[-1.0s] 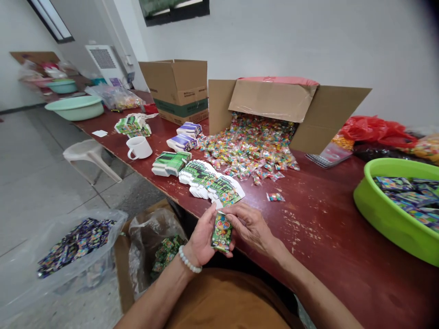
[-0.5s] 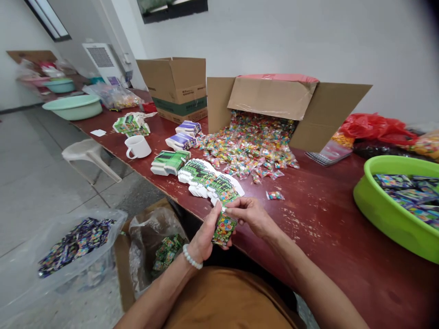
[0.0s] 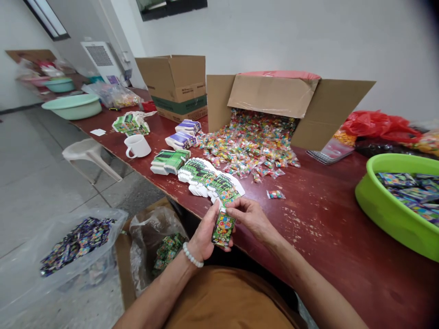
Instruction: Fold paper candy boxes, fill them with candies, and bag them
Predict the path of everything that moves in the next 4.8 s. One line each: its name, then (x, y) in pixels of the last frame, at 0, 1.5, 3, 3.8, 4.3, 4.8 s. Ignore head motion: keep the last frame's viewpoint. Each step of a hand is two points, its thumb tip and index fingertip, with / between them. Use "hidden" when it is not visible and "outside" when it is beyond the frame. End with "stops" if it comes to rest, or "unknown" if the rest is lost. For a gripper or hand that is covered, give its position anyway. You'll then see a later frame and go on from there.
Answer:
green printed candy box blank: (228, 190) (228, 195) (233, 206) (235, 214) (233, 215) (244, 206)
left hand: (218, 201)/(236, 213) (181, 220)/(173, 207) (232, 193)/(229, 206) (232, 186)/(229, 193) (234, 184)/(232, 192) (242, 192)/(246, 202)
right hand: (226, 209)/(229, 212) (233, 198)/(242, 188) (248, 191)/(247, 194) (246, 197)/(247, 201) (241, 197)/(242, 200) (256, 189)/(258, 195)

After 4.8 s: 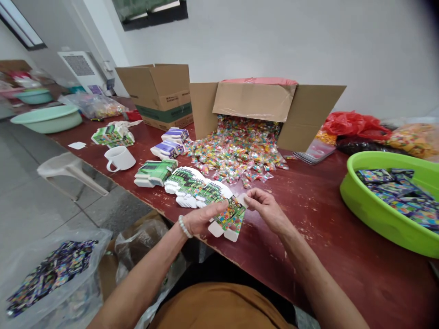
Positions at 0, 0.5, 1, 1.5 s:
green printed candy box blank: (234, 217) (223, 231) (220, 233) (220, 237)
left hand: (230, 202)/(235, 212) (224, 248)/(238, 241) (225, 247)/(232, 254) (227, 256)/(233, 251)
right hand: (244, 199)/(247, 203) (231, 205)/(229, 206) (225, 230)/(220, 222) (235, 238)/(228, 231)

